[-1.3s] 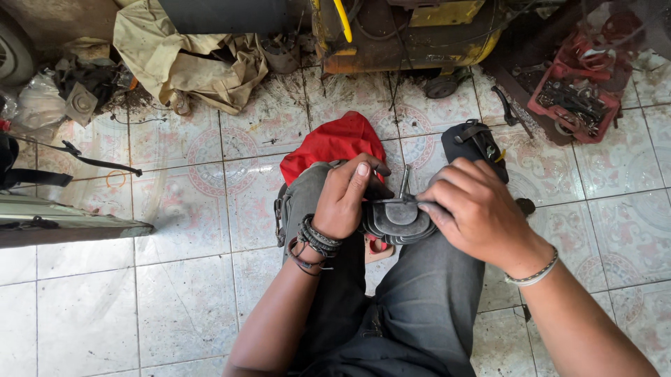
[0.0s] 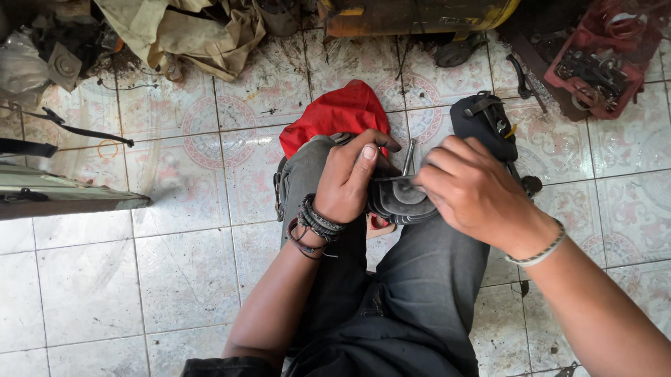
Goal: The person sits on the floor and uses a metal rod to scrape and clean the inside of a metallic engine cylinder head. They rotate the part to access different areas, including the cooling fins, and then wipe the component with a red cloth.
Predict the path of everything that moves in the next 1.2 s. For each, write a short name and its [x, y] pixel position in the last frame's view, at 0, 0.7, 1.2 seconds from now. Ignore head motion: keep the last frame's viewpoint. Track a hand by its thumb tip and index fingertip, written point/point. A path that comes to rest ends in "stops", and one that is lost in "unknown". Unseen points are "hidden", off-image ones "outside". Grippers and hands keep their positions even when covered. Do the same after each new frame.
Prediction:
right hand: [423, 180]/[432, 190] [441, 179]/[449, 173] [428, 181]/[431, 183]

